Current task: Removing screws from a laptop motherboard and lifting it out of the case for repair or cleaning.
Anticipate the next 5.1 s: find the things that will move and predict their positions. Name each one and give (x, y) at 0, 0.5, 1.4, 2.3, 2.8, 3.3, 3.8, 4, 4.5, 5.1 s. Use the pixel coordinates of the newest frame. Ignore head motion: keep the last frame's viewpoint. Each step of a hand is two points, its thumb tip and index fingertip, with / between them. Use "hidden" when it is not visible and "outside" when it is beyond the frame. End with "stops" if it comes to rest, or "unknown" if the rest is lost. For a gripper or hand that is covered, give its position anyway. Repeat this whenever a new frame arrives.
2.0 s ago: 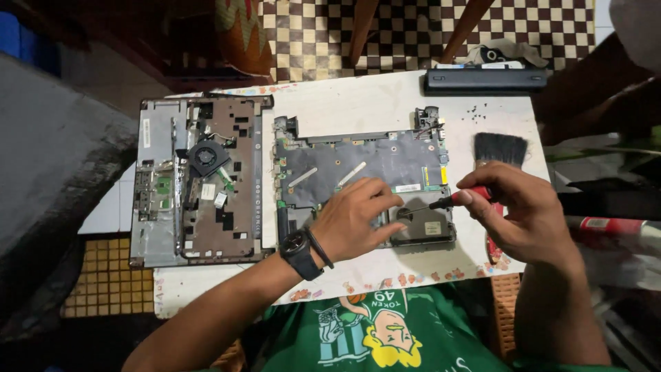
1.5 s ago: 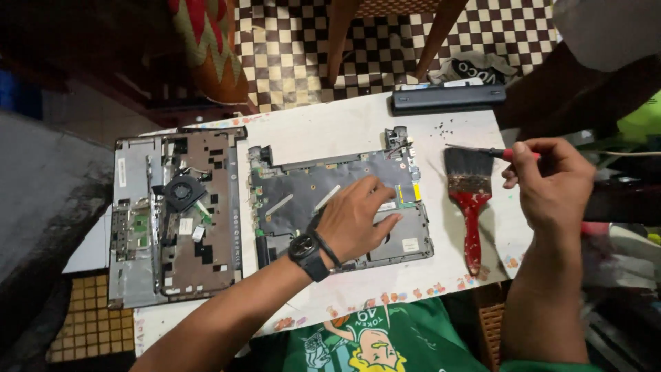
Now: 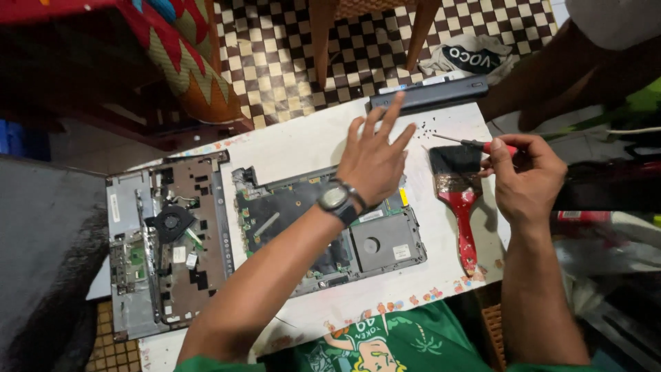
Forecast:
red-handled screwdriver: (485, 146) (490, 190) (419, 198) (426, 197) (426, 194) (430, 193) stops
black and green laptop motherboard: (310, 207) (310, 207) (310, 207) (310, 207) (310, 207) (310, 207) (310, 207) (310, 207) (310, 207) (322, 213)
left hand: (404, 161)/(416, 126) (324, 201)/(318, 178) (316, 179)/(319, 179) (230, 218)/(230, 201) (244, 227)/(236, 214) (269, 252)/(243, 218) (268, 260)/(247, 220) (268, 261)/(246, 220) (273, 268)/(252, 256) (268, 270)/(276, 263)
right hand: (497, 139)/(497, 141) (516, 145)/(492, 172) (395, 206)/(411, 189) (393, 203)/(410, 197) (402, 189)/(408, 194) (409, 187)/(408, 188) (406, 192)/(406, 193) (404, 193)/(406, 193) (405, 189)/(409, 192) (406, 188)/(413, 192)

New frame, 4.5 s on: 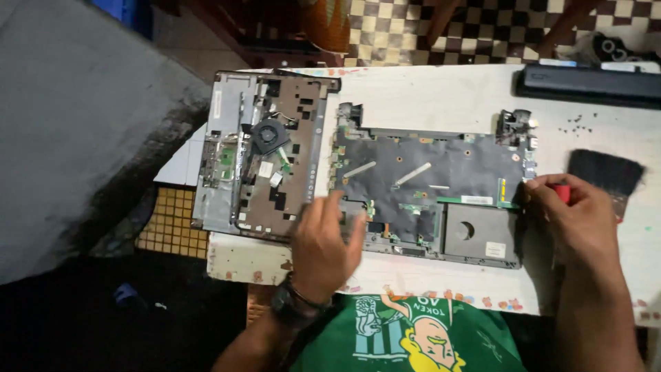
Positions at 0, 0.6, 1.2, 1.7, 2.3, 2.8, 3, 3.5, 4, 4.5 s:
red-handled screwdriver: (560, 195) (562, 196) (562, 197) (560, 198) (558, 198) (557, 198) (558, 198) (560, 197) (564, 203) (575, 203)
left hand: (362, 214)/(345, 194) (359, 213)/(366, 210) (363, 211)/(363, 212) (361, 212)/(362, 204) (363, 216)/(361, 205) (364, 214)/(363, 203) (362, 217)/(363, 205) (335, 202)/(326, 184) (353, 206)/(338, 180) (346, 197)/(340, 182)
right hand: (530, 182)/(530, 187) (530, 181)/(537, 188) (529, 183)/(533, 190) (531, 184)/(536, 190) (529, 185)/(533, 193) (528, 184)/(533, 191) (529, 183)/(534, 191) (532, 179)/(538, 190) (536, 181)/(546, 194) (546, 183)/(555, 188)

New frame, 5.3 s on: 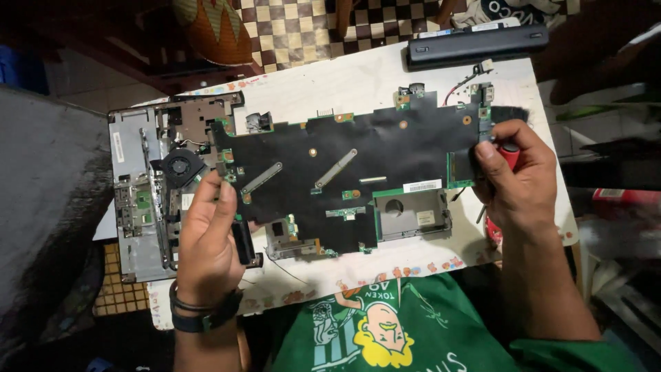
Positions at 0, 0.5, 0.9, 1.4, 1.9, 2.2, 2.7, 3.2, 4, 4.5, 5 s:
red-handled screwdriver: (505, 161) (496, 175) (461, 171) hidden hidden hidden hidden hidden (449, 162) (447, 180) (447, 180)
black and green laptop motherboard: (354, 163) (291, 125) (235, 104) (219, 100) (221, 104) (211, 102) (262, 113) (298, 138) (322, 150) stops
red paintbrush with black bristles: (511, 118) (511, 118) (511, 118) (511, 118) (511, 118) (511, 118) (511, 118) (511, 118) (511, 118) (490, 159) (504, 157)
left hand: (228, 187)/(237, 170) (129, 191)/(124, 169) (70, 223)/(57, 199) (76, 217)/(59, 191) (80, 221)/(67, 206) (73, 223)/(67, 208) (122, 202)/(110, 177) (172, 204)/(182, 197) (198, 201)/(206, 192) (201, 202)/(202, 195) (206, 202)/(205, 193)
right hand: (482, 143)/(488, 146) (491, 133)/(479, 136) (441, 158)/(438, 146) (396, 249)/(385, 173) (397, 254)/(391, 174) (401, 257)/(393, 175) (396, 253)/(392, 185) (440, 188)/(431, 160) (440, 160)/(452, 139) (487, 173)/(521, 167) (501, 188)/(525, 169)

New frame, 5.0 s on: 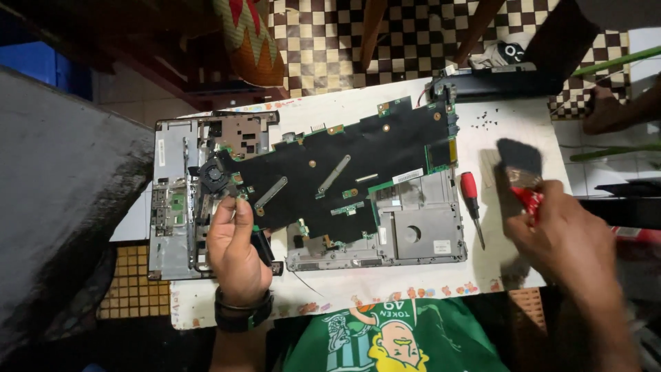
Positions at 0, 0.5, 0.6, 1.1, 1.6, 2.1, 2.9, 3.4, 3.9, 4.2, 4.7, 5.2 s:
black and green laptop motherboard: (347, 167) (354, 167) (353, 170) (357, 165) (365, 167) (366, 170) (361, 159) (324, 143) (292, 138) (285, 135) (285, 130) (298, 133)
red paintbrush with black bristles: (524, 184) (378, 213) (428, 169) (355, 217) (344, 220) (343, 212) (364, 193) (374, 207) (387, 232) (380, 234) (356, 288) (375, 216)
left hand: (242, 205)/(241, 198) (257, 211)/(255, 199) (257, 211)/(254, 200) (271, 215)/(273, 204) (284, 215)/(288, 200) (283, 222)/(290, 201) (271, 217)/(276, 204) (241, 217)/(242, 206) (217, 218)/(220, 208) (208, 222)/(197, 204) (204, 223)/(197, 208) (214, 226)/(197, 213)
right hand: (518, 215)/(542, 199) (403, 270)/(397, 219) (438, 218)/(439, 179) (381, 270)/(367, 223) (373, 272)/(355, 227) (374, 265)/(351, 224) (394, 240)/(365, 205) (404, 256)/(388, 212) (423, 285)/(398, 236) (424, 281)/(390, 233) (396, 313)/(362, 287) (409, 257)/(387, 223)

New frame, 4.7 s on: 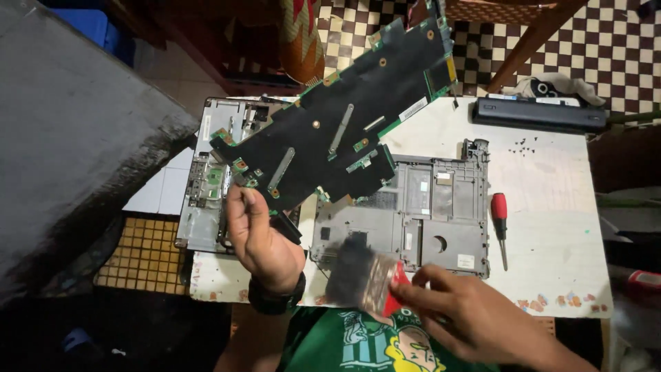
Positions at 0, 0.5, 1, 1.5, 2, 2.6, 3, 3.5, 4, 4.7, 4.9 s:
black and green laptop motherboard: (341, 122) (350, 127) (361, 137) (367, 139) (381, 150) (384, 155) (387, 156) (386, 156) (390, 162) (400, 157) (408, 159)
red paintbrush with black bristles: (380, 285) (415, 217) (497, 145) (512, 137) (531, 125) (460, 159) (456, 159) (394, 202) (467, 152) (387, 198) (382, 201)
left hand: (250, 197)/(245, 182) (257, 202)/(241, 188) (263, 206)/(253, 188) (267, 199)/(272, 198) (276, 199)/(284, 214) (286, 199)/(293, 190) (292, 197)/(303, 201) (295, 199)/(301, 189) (298, 202)/(304, 190) (307, 199)/(317, 188) (312, 201)/(323, 195)
right hand: (420, 315)/(389, 285) (447, 259)/(434, 222) (501, 192)/(510, 160) (514, 185)/(524, 152) (532, 176)/(542, 142) (475, 212)/(476, 173) (471, 203)/(465, 177) (422, 250)/(412, 211) (473, 199)/(474, 170) (415, 250)/(407, 207) (419, 244)/(414, 201)

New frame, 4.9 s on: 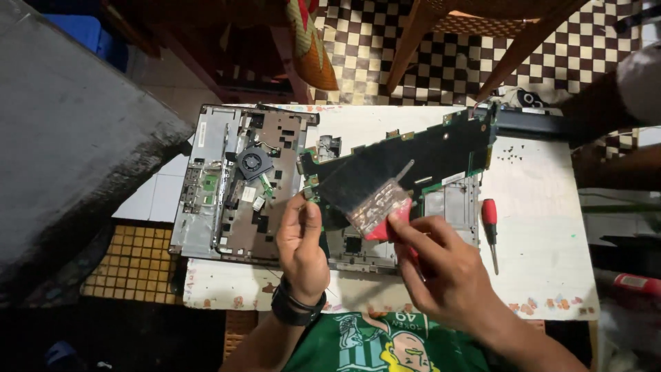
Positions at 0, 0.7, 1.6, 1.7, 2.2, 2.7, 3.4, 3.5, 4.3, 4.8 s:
black and green laptop motherboard: (403, 166) (411, 169) (361, 144) (359, 139) (334, 127) (320, 121) (335, 131) (338, 131) (343, 135) (344, 134)
red paintbrush with black bristles: (378, 207) (389, 185) (404, 203) (426, 181) (417, 198) (392, 215) (423, 190) (394, 218) (395, 211) (402, 203)
left hand: (310, 207)/(320, 202) (314, 210)/(322, 190) (270, 201)/(273, 184) (267, 198)/(272, 191) (245, 198)/(252, 194) (236, 197)/(246, 209) (247, 201)/(253, 196) (248, 201)/(247, 184) (255, 205)/(267, 212) (259, 206)/(269, 217)
right hand: (414, 248)/(409, 206) (408, 242)/(403, 200) (433, 251)/(422, 217) (439, 233)/(441, 194) (429, 248)/(432, 209) (417, 255)/(410, 224) (434, 231)/(436, 202) (415, 263)/(409, 229) (412, 263)/(411, 223) (425, 252)/(416, 215)

